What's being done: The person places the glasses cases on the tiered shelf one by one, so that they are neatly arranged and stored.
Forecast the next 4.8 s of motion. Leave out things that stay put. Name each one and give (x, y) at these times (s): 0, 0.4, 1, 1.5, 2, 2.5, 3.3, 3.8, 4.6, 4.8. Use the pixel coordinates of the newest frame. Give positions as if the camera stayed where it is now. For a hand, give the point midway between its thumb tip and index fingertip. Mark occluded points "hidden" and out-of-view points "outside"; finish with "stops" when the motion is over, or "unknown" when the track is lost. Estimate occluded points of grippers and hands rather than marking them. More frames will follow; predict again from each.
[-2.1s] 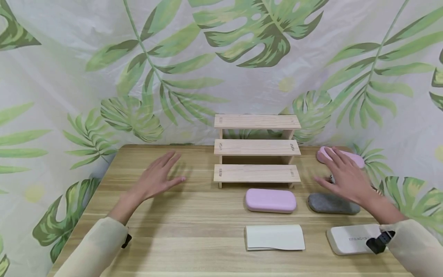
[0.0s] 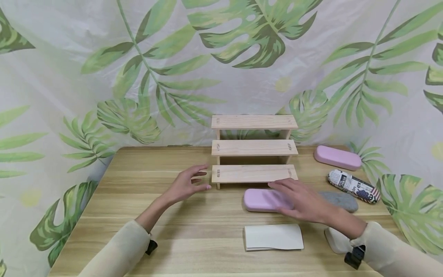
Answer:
lilac pink hard glasses case: (269, 200) (269, 200) (269, 200) (269, 200) (268, 200) (269, 200) (269, 201) (267, 195) (264, 179) (262, 174)
left hand: (202, 176) (206, 178) stops
right hand: (263, 196) (260, 201) (260, 200) (259, 201) (258, 201) (258, 201) (259, 201) (258, 196) (257, 180) (256, 176)

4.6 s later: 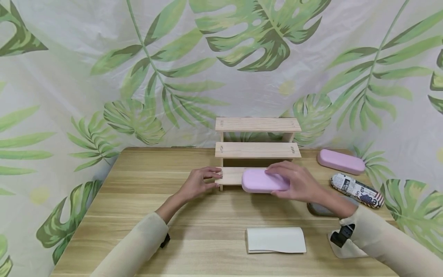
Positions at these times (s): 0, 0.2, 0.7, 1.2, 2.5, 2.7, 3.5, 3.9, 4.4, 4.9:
lilac pink hard glasses case: (267, 181) (265, 176) (260, 168) (257, 158) (247, 133) (245, 130) (238, 126) (238, 124) (236, 122) (235, 121)
right hand: (260, 182) (259, 177) (255, 170) (251, 160) (240, 135) (238, 132) (232, 127) (231, 125) (228, 123) (226, 122)

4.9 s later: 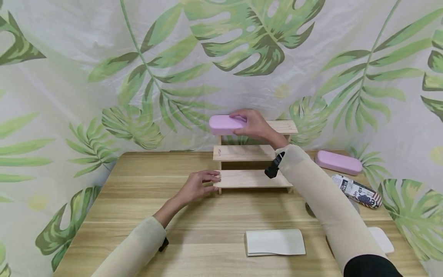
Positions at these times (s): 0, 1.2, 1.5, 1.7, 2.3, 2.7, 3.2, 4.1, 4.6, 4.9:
right hand: (224, 125) (222, 124) (222, 124) (222, 124) (221, 124) (223, 122) (231, 129) (240, 148) (246, 167) (252, 177)

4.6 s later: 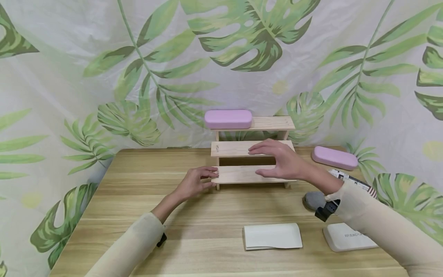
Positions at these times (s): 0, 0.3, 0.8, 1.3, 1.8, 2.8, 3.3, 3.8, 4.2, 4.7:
white flap glasses case: (272, 237) (272, 237) (272, 237) (272, 237) (272, 237) (272, 237) (272, 236) (272, 235) (272, 230) (272, 217)
right hand: (244, 163) (250, 173) (258, 189) (260, 206) (260, 221) (260, 235) (260, 234) (260, 233) (260, 227) (261, 215)

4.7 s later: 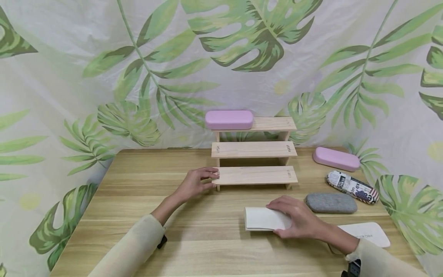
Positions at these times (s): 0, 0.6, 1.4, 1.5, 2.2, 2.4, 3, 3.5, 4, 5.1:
white flap glasses case: (273, 219) (274, 203) (275, 187) (275, 184) (277, 168) (279, 161) (283, 141) (283, 129) (283, 126) (280, 121)
right hand: (262, 216) (264, 201) (265, 186) (265, 184) (268, 167) (269, 161) (274, 141) (274, 130) (274, 126) (269, 121)

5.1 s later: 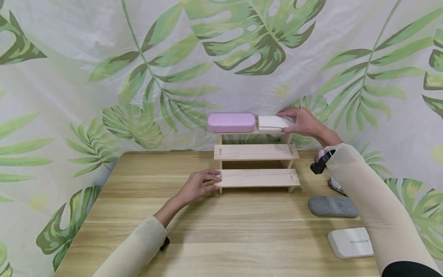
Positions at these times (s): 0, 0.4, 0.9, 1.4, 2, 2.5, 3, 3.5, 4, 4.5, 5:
right hand: (271, 124) (271, 123) (273, 123) (280, 126) (285, 142) (293, 156) (301, 172) (313, 187) (323, 203) (330, 220) (335, 233)

